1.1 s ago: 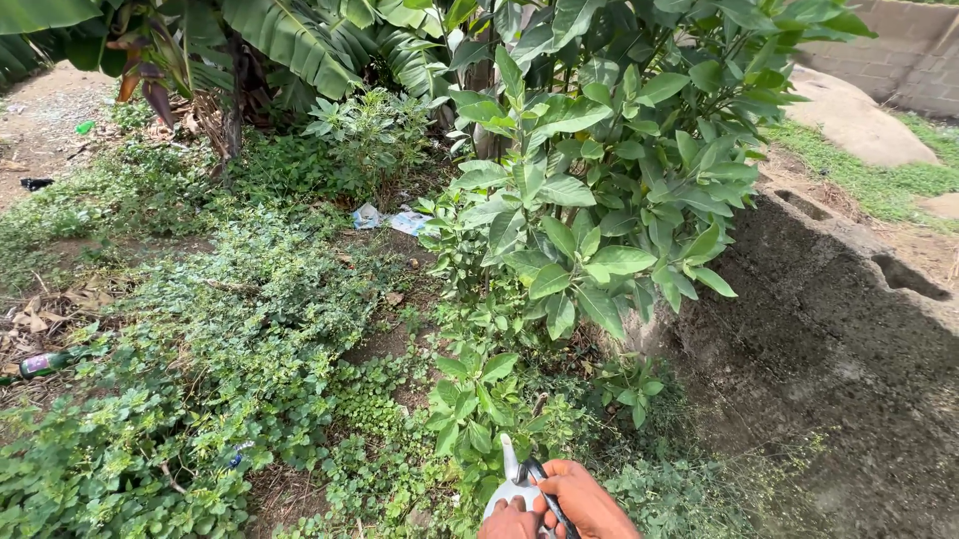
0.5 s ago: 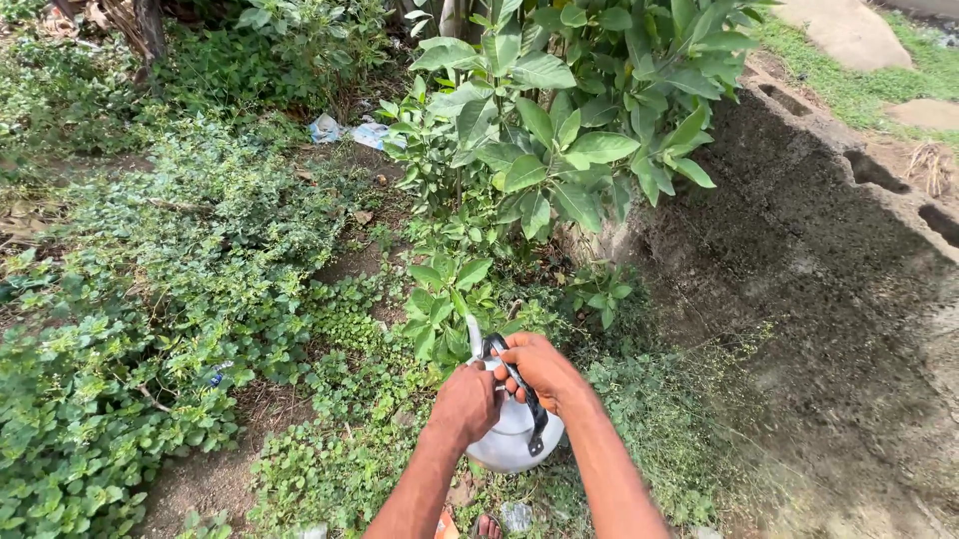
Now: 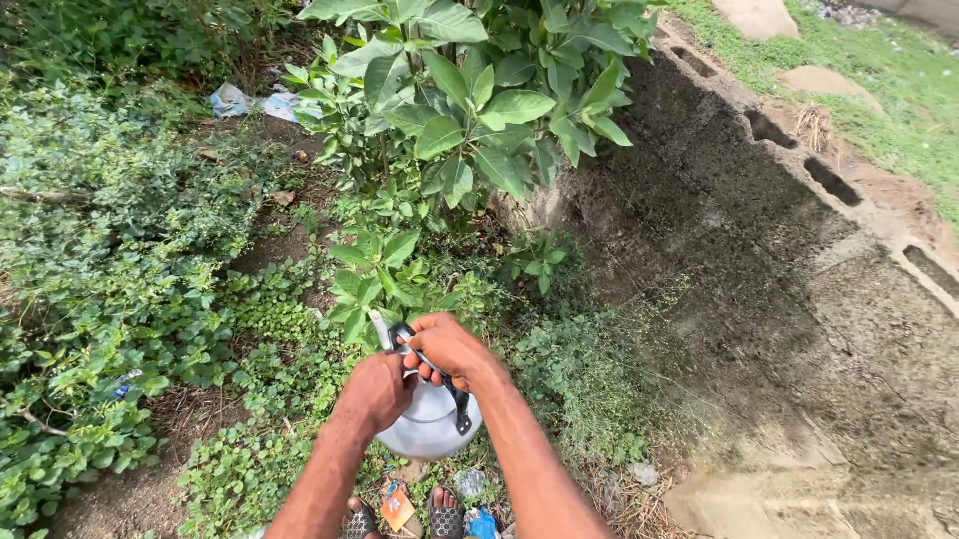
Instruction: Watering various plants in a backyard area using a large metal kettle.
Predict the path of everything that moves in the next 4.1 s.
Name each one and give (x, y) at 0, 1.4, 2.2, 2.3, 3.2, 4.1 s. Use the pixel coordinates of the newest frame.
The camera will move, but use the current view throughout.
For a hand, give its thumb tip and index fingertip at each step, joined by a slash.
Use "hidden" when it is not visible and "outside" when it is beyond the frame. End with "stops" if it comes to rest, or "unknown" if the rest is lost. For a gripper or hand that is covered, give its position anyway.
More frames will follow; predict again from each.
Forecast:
silver metal kettle with black handle: (427, 406) (426, 385) (417, 334) (421, 332) (555, 157) (619, 127)
left hand: (411, 379)/(402, 381) (415, 366)/(403, 357) (404, 312)/(401, 303) (409, 313)/(402, 303) (537, 120)/(544, 103) (614, 65)/(613, 53)
right hand: (414, 343)/(408, 350) (415, 318)/(410, 324) (409, 260)/(401, 267) (410, 257)/(407, 271) (572, 16)/outside outside

